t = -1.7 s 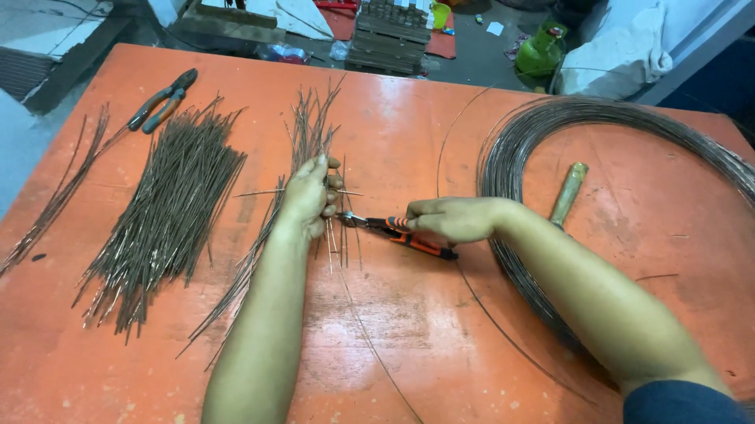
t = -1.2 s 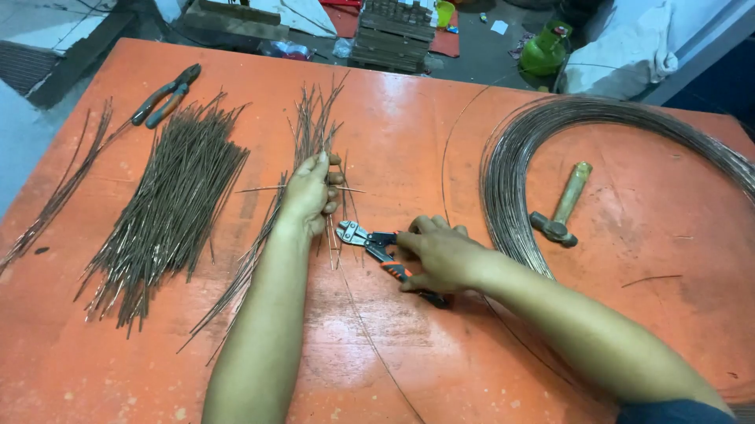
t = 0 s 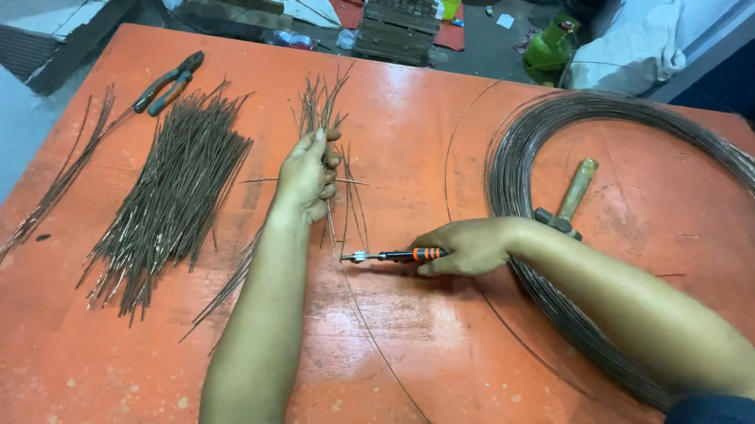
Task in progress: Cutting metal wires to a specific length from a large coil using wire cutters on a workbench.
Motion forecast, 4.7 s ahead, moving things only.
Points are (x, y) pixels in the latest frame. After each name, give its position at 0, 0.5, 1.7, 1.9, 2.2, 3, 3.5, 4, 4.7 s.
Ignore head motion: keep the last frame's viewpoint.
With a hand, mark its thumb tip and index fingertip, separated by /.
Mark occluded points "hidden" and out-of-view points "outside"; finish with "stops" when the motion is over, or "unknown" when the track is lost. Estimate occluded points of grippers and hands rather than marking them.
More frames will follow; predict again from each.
orange and black bolt cutters: (399, 256) (393, 252) (389, 246) (388, 244) (393, 243) (396, 188) (393, 191) (386, 195) (385, 200)
short straight copper wire piece: (328, 210) (329, 210) (335, 203) (337, 201) (340, 193) (354, 258) (355, 250) (352, 253) (355, 257)
long loose strand of coiled wire: (368, 330) (369, 329) (367, 314) (365, 313) (366, 308) (383, 298) (378, 312) (377, 319) (376, 318)
left hand: (319, 131)/(335, 135) (318, 132)/(334, 134) (325, 124)/(341, 127) (331, 124)/(346, 127) (340, 117)/(353, 122) (357, 210)/(369, 213) (347, 206)/(363, 207) (341, 214)/(357, 217) (342, 218)/(356, 222)
right hand: (421, 272)/(416, 265) (414, 270)/(406, 259) (408, 263)/(410, 258) (412, 269)/(411, 256) (419, 269)/(414, 254) (415, 220)/(416, 209) (411, 220)/(413, 213) (402, 216)/(412, 217) (401, 221)/(407, 219)

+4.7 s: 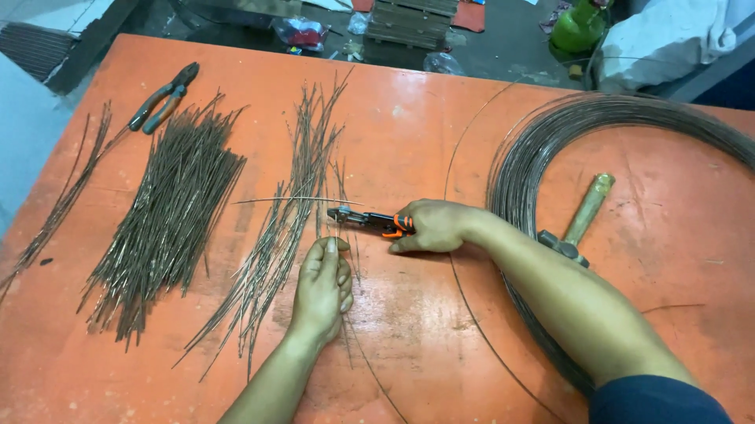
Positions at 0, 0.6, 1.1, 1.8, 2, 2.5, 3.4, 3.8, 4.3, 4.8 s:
orange and black bolt cutters: (375, 221) (379, 220) (377, 262) (374, 267) (374, 264) (373, 261) (373, 261) (377, 247) (389, 199) (380, 207)
short straight copper wire piece: (342, 283) (336, 278) (288, 213) (311, 209) (315, 206) (313, 204) (314, 203) (298, 203) (350, 273) (338, 272)
long loose strand of coiled wire: (361, 347) (359, 349) (371, 353) (376, 344) (377, 345) (379, 344) (380, 341) (388, 336) (421, 332) (373, 351)
left hand: (329, 243)/(345, 246) (323, 238)/(339, 240) (269, 155)/(287, 158) (297, 144)/(315, 147) (303, 144)/(320, 147) (297, 139)/(316, 142) (301, 137)/(319, 140) (285, 156)/(302, 156) (342, 228)/(359, 230) (330, 225)/(348, 230)
right hand: (391, 245)/(399, 240) (395, 245)/(402, 241) (400, 283)/(408, 276) (395, 285)/(399, 276) (394, 284)/(400, 276) (398, 284)/(401, 277) (399, 285)/(399, 274) (399, 270)/(400, 263) (404, 227)/(409, 224) (394, 230)/(404, 228)

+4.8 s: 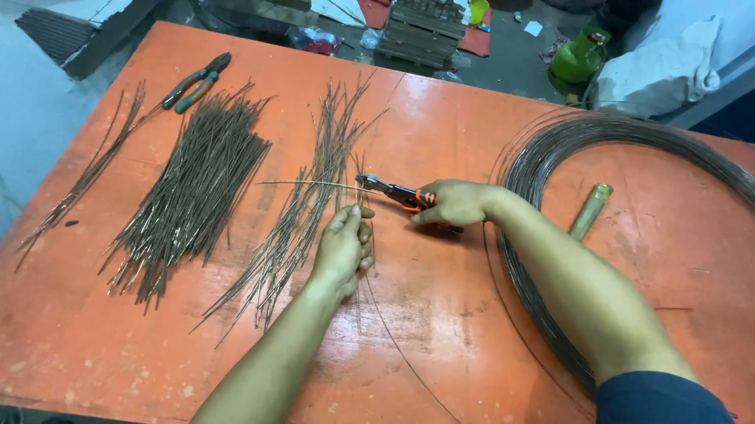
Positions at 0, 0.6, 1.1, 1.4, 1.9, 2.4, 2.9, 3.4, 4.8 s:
orange and black bolt cutters: (401, 196) (398, 194) (405, 198) (401, 237) (393, 242) (393, 242) (391, 242) (388, 244) (413, 188)
short straight copper wire piece: (359, 253) (357, 247) (336, 217) (312, 195) (320, 186) (320, 186) (319, 183) (322, 182) (385, 257)
long loose strand of coiled wire: (388, 330) (384, 331) (390, 334) (416, 332) (411, 333) (413, 334) (411, 332) (410, 329) (442, 310)
left hand: (354, 207)/(370, 214) (352, 205)/(367, 212) (326, 184)/(343, 189) (295, 140)/(312, 144) (302, 129)/(318, 134) (301, 128)/(318, 133) (301, 126)/(319, 131) (305, 125)/(323, 130) (381, 214)/(396, 218)
right hand: (414, 217)/(422, 217) (410, 218)/(417, 217) (420, 220)/(427, 222) (422, 257)/(423, 253) (413, 263)/(414, 257) (412, 263)/(412, 254) (409, 262)/(409, 254) (407, 262)/(411, 255) (427, 215)/(431, 211)

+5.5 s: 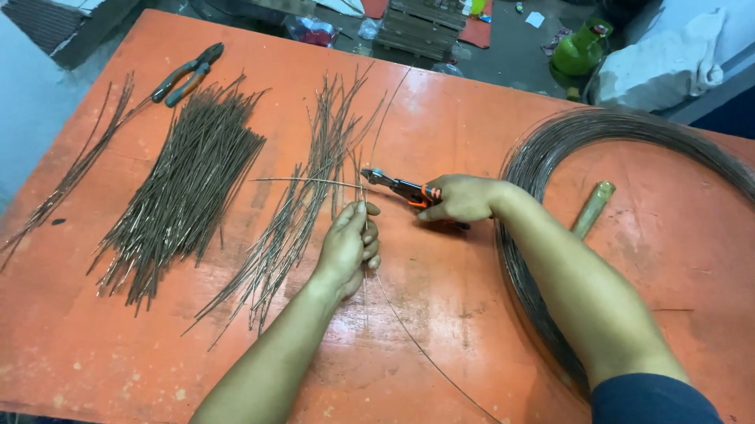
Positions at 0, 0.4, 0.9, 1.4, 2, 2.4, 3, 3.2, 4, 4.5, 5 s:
orange and black bolt cutters: (406, 190) (404, 190) (401, 194) (408, 191) (416, 255) (417, 252) (420, 249) (418, 253) (458, 213) (462, 221) (451, 224)
short straight copper wire piece: (363, 250) (363, 242) (364, 250) (363, 245) (325, 198) (341, 189) (348, 187) (354, 184) (439, 292) stops
long loose strand of coiled wire: (407, 330) (408, 333) (411, 343) (423, 350) (438, 333) (440, 325) (438, 324) (437, 329) (498, 334) (488, 356) (488, 359)
left hand: (361, 205)/(376, 210) (361, 204)/(373, 209) (359, 209)/(371, 215) (351, 201)/(365, 208) (301, 144)/(318, 149) (322, 137)/(336, 142) (334, 133)/(349, 139) (340, 130)/(356, 136) (427, 247)/(443, 250) (424, 250)/(441, 255) (419, 250)/(433, 254)
right hand: (419, 218)/(429, 214) (417, 217)/(424, 214) (413, 214)/(423, 214) (417, 219)/(429, 216) (435, 276)/(435, 266) (438, 273)/(436, 263) (442, 273)/(436, 264) (440, 277)/(434, 262) (477, 243)/(471, 228) (482, 250)/(485, 239) (470, 246)/(472, 241)

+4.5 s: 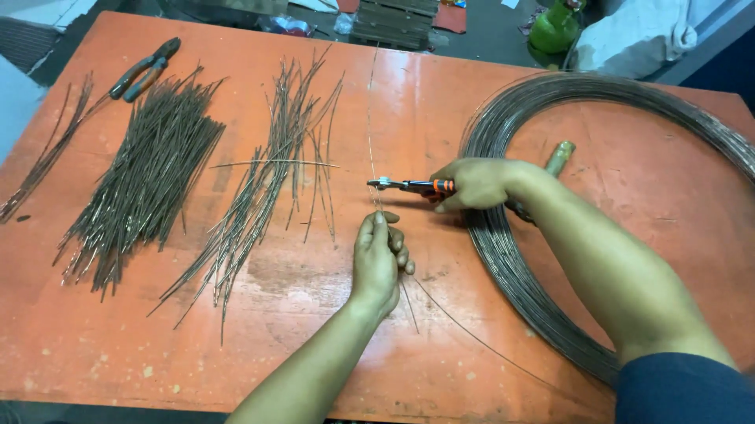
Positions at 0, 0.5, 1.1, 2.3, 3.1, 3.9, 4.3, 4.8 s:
orange and black bolt cutters: (415, 186) (408, 192) (415, 185) (453, 203) (470, 236) (469, 237) stops
short straight copper wire piece: (395, 259) (395, 260) (362, 228) (361, 195) (380, 172) (382, 172) (384, 173) (366, 181)
long loose strand of coiled wire: (446, 312) (447, 316) (444, 300) (453, 286) (463, 281) (462, 281) (461, 285) (456, 282)
left hand: (378, 216)/(395, 220) (374, 217)/(389, 220) (338, 190)/(353, 192) (332, 150)/(348, 153) (358, 129)/(373, 133) (364, 129)/(378, 134) (365, 130)/(379, 137) (355, 154)/(371, 158)
right hand: (436, 212)/(440, 202) (427, 211)/(431, 207) (437, 210)/(447, 205) (474, 221)/(463, 206) (495, 254)/(480, 238) (494, 253)/(480, 236) (497, 260)/(487, 244) (497, 258)/(486, 245)

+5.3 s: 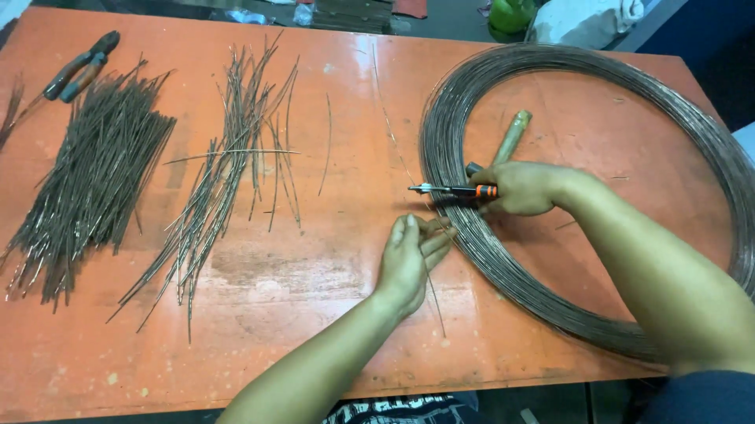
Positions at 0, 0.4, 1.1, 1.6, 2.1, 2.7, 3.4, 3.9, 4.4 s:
orange and black bolt cutters: (455, 190) (460, 193) (448, 198) (417, 182) (417, 204) (434, 205) stops
short straight copper wire piece: (425, 265) (435, 258) (431, 276) (441, 280) (434, 276) (454, 284) (493, 298) (413, 254) hidden
long loose strand of coiled wire: (442, 241) (453, 241) (459, 263) (480, 275) (479, 272) (494, 274) (546, 284) (469, 248) (452, 278)
left hand: (410, 218)/(425, 226) (425, 209)/(441, 220) (420, 225)/(438, 235) (440, 230)/(455, 241) (434, 226)/(446, 232) (470, 239)/(478, 246) (515, 254)/(522, 263) (420, 208)/(434, 214) (403, 232)/(389, 199)
right hand: (484, 214)/(471, 197) (476, 215)/(463, 198) (471, 204)/(485, 198) (434, 204)/(437, 185) (445, 218)/(443, 193) (517, 280)/(505, 285) (572, 296)/(562, 298) (504, 277)/(495, 269) (521, 262)/(515, 258)

